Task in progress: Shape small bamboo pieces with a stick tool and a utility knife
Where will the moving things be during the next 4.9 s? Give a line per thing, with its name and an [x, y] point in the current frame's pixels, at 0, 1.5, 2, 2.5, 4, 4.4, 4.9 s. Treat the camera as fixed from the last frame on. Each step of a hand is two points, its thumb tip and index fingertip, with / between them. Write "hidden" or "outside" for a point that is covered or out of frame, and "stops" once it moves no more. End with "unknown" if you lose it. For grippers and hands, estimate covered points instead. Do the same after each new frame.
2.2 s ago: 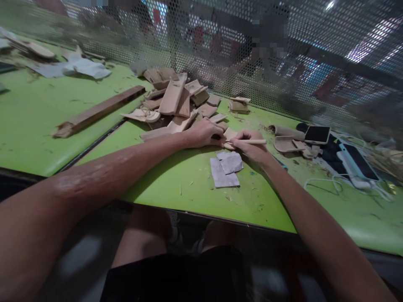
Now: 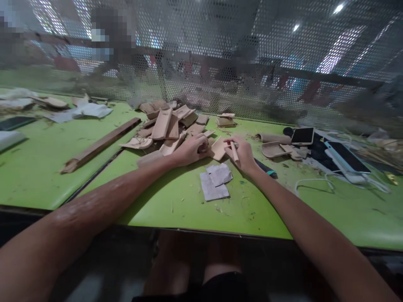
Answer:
small curved bamboo piece: [219, 149] [213, 142] [215, 141] [214, 144] [221, 146] [221, 148] [218, 153]
wooden stick tool: [234, 151] [225, 157] [227, 155] [232, 153] [241, 147] [241, 147] [236, 150]
right hand: [226, 148]/[223, 143] [219, 145]/[213, 145] [223, 143]/[215, 143] [225, 142]/[220, 134] [232, 143]/[233, 140] [231, 144]/[232, 142] [226, 145]/[228, 143]

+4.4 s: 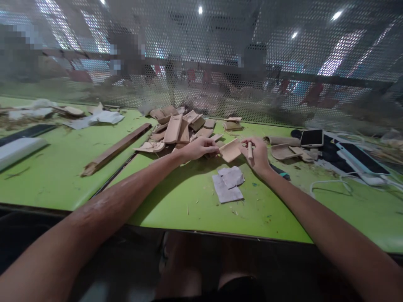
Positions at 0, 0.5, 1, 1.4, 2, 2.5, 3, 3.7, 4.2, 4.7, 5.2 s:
small curved bamboo piece: [230, 151] [228, 156] [228, 158] stops
wooden stick tool: [250, 150] [246, 153] [252, 149] [249, 150] [244, 155] [244, 155] [242, 157] [245, 155] stops
left hand: [221, 150]/[218, 154] [221, 159]/[212, 154] [223, 165]/[224, 158] [222, 167]/[226, 161] [222, 168]/[224, 161] stops
right hand: [240, 147]/[241, 145] [236, 148]/[237, 146] [242, 136]/[237, 139] [228, 152]/[230, 156] [227, 162]/[227, 160] [229, 163]/[228, 163] [226, 160]/[229, 163] [227, 159]/[235, 162] [231, 160]/[238, 162] [228, 158]/[236, 161] [227, 160]/[235, 162]

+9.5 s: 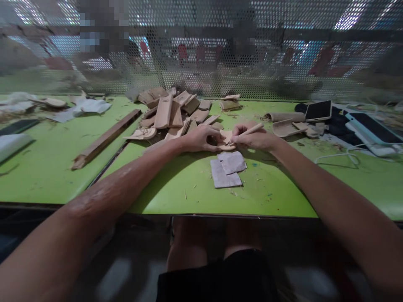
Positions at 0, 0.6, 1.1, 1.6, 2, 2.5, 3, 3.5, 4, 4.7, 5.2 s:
wooden stick tool: [248, 132] [244, 132] [249, 131] [254, 126] [245, 131] [251, 131] [248, 131] [252, 130] [258, 124] [261, 123] [249, 130]
left hand: [221, 150]/[220, 145] [220, 150]/[220, 145] [220, 151]/[220, 145] [221, 151]/[221, 146] [221, 151]/[220, 144] [221, 151]/[222, 145] [222, 151]/[220, 145] [222, 151]/[222, 145] [224, 148]/[229, 148] [220, 142]/[223, 146] [221, 136]/[220, 138]
right hand: [227, 141]/[236, 140] [226, 140]/[232, 140] [229, 142]/[237, 140] [232, 136]/[241, 135] [227, 141]/[233, 141] [231, 142]/[238, 140] [228, 141]/[235, 140] [231, 143]/[239, 139] [238, 131]/[244, 130] [240, 123]/[244, 124] [239, 128]/[239, 128]

